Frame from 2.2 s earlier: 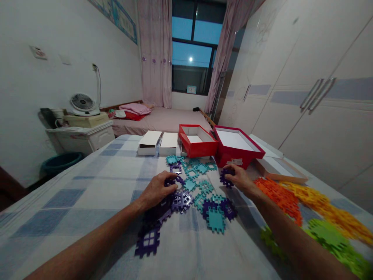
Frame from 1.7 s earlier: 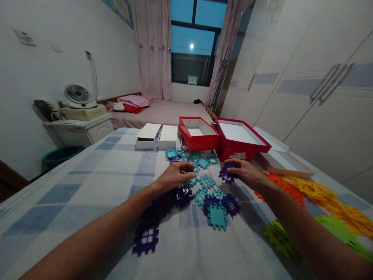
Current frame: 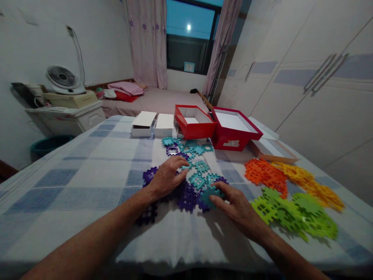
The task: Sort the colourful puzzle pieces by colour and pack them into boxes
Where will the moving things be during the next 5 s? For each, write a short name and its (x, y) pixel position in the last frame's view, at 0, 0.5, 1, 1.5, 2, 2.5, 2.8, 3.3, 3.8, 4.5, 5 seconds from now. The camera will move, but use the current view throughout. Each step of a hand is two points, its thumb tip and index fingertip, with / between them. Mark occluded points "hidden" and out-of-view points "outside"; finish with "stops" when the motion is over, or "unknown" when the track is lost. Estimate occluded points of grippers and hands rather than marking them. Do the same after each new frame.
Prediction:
purple window puzzle piece: (221, 184) (221, 184) (232, 186) hidden hidden hidden hidden hidden hidden hidden hidden
teal window puzzle piece: hidden (213, 181) (213, 181) (214, 180) (202, 170) hidden hidden hidden hidden hidden hidden
purple puzzle piece: (184, 157) (184, 157) (184, 157) (184, 157) (184, 157) (181, 156) (172, 167) hidden hidden hidden hidden
purple frame puzzle piece: (172, 151) (172, 151) (172, 151) (172, 151) (172, 151) (172, 151) (172, 151) (171, 150) (174, 147) (169, 180) hidden
left hand: (188, 170)/(191, 168) (169, 160)/(173, 158) (157, 152)/(160, 150) (161, 157)/(163, 156) (161, 159)/(164, 158) (173, 161)/(177, 160) (160, 149)/(163, 148) (155, 146)/(158, 142) (169, 146)/(170, 140) (172, 145)/(172, 137) (173, 142)/(173, 140)
right hand: (211, 195)/(209, 195) (211, 161)/(213, 150) (223, 189)/(223, 174) (216, 180)/(211, 172) (201, 176)/(197, 166) (181, 158)/(183, 153) (176, 168)/(176, 157) (170, 154)/(171, 146) (174, 152)/(173, 147) (169, 190)/(167, 185) (201, 179)/(197, 173)

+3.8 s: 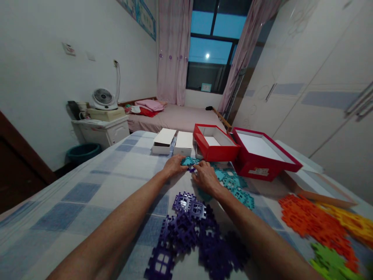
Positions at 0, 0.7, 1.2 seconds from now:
purple frame puzzle piece: (193, 169) (190, 214) hidden
right hand: (194, 175)/(192, 169) (191, 229)/(189, 221) (227, 217)/(221, 207)

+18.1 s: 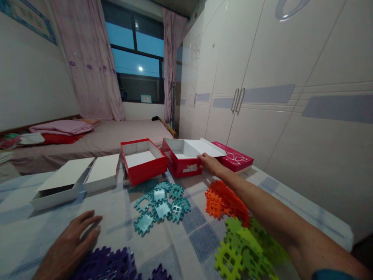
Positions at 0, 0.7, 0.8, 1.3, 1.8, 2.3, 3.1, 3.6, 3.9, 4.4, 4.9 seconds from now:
crimson shoebox with hinged lid: (184, 157) (204, 162) stops
large bunch of orange puzzle pieces: (220, 201) (220, 201) (220, 201) (220, 201) (215, 197) (216, 184) (198, 161) stops
small bunch of orange puzzle pieces: (241, 215) (241, 215) (241, 215) (241, 215) (241, 215) (241, 215) (241, 215) (235, 207) (236, 184) (206, 160) (206, 160)
orange puzzle piece: hidden hidden hidden hidden hidden hidden (228, 195) (228, 195) (228, 195) (228, 195) (221, 186)
right hand: (200, 166)/(199, 161) (225, 167)/(221, 165) (226, 166)/(221, 162) (214, 199)/(217, 180) (211, 192)/(208, 182) (219, 177)/(216, 169) (235, 199)/(228, 183) (230, 204)/(227, 196) (233, 183)/(231, 179) (221, 158)/(221, 157) (216, 190)/(215, 188)

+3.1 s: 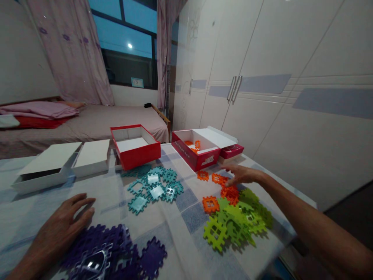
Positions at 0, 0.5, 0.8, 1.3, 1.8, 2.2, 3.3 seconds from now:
small bunch of orange puzzle pieces: (230, 194) (224, 188) (227, 168) (200, 146) stops
orange puzzle piece: (219, 179) (219, 179) (219, 179) (219, 179) (212, 171) (207, 172) hidden
orange puzzle piece: (210, 205) (210, 205) (210, 205) (210, 205) (210, 205) (210, 205) (207, 179)
right hand: (225, 181)/(219, 168) (219, 186)/(217, 180) (224, 167)/(222, 164) (214, 145)/(214, 144) (208, 174)/(207, 173) (202, 177)/(204, 172) (204, 175)/(206, 176)

